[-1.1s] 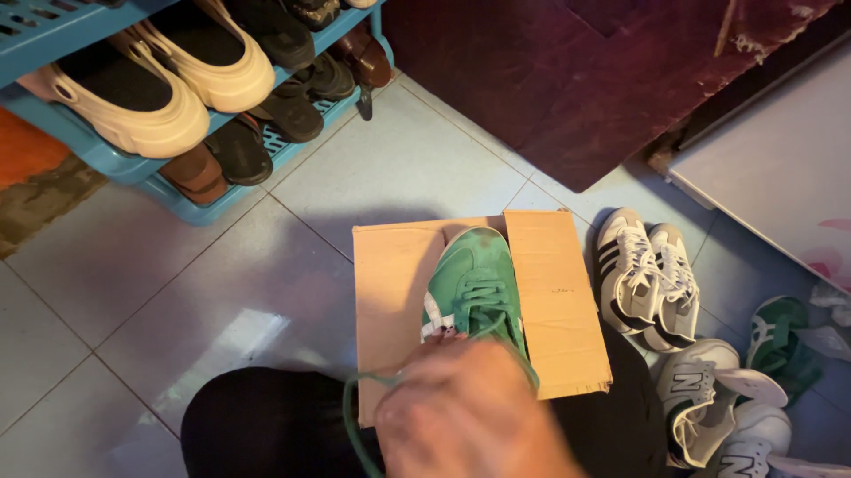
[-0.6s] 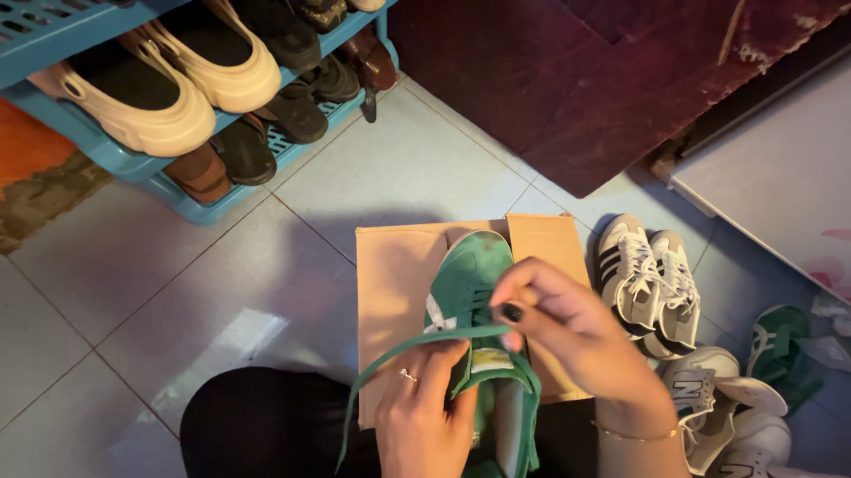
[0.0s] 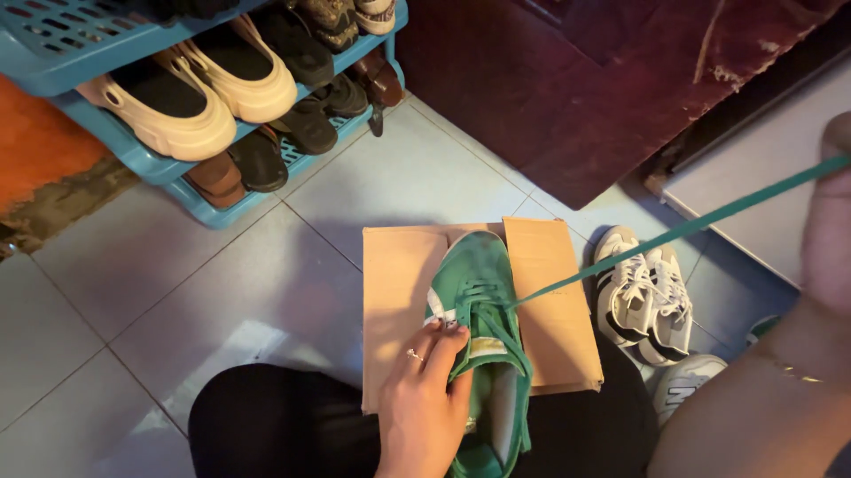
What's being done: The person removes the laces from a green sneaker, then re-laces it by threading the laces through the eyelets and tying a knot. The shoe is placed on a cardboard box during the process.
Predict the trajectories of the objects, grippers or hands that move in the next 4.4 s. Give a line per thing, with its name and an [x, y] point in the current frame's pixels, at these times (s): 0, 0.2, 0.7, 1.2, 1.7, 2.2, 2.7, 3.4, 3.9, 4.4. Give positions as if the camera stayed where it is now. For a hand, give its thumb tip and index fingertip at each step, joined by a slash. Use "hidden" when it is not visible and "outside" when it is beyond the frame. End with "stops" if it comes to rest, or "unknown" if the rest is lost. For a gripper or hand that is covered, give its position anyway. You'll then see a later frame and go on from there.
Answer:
green shoelace: [665, 239] [662, 235] [530, 292] [431, 331] [466, 319] [500, 321] [521, 309] [593, 292] [502, 270] [500, 303]
left hand: [466, 362]/[458, 330] [482, 370]/[480, 320] [508, 366]/[508, 332] [314, 293]/[354, 271] [377, 328]/[357, 366] [468, 318]/[445, 318] [464, 315]/[445, 338] [534, 305]/[549, 288] [380, 226]/[389, 230] [500, 321]/[496, 308]
right hand: outside [838, 139]/[822, 112] [572, 295]/[549, 231] [513, 343]/[525, 336] [514, 339]/[526, 328] [535, 326]/[533, 333] [582, 310]/[571, 319] [685, 311]/[645, 318] [657, 327]/[636, 313] [524, 345]/[529, 318]

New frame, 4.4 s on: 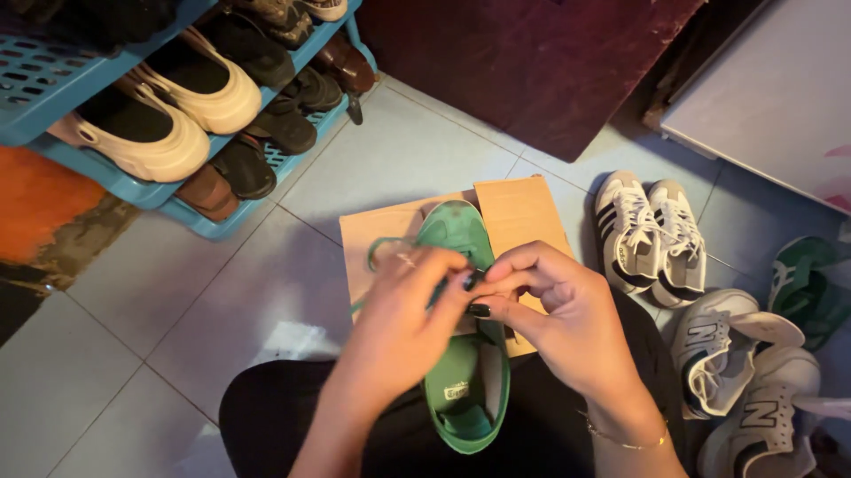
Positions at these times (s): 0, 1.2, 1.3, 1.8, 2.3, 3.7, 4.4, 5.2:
green shoelace: [459, 270] [458, 271] [461, 270] [457, 273] [459, 274] [448, 271] [497, 291] [539, 302]
left hand: [459, 286]/[456, 274] [434, 296]/[443, 288] [430, 300]/[442, 290] [443, 294]/[447, 289] [447, 294]/[451, 290] [454, 331]/[449, 284] [451, 328]/[396, 272] [447, 317]/[411, 272]
right hand: [490, 306]/[491, 279] [486, 338]/[493, 318] [486, 335]/[493, 316] [488, 325]/[485, 304] [484, 307]/[480, 291] [478, 318]/[486, 284] [605, 272]/[586, 260] [783, 292]/[776, 277]

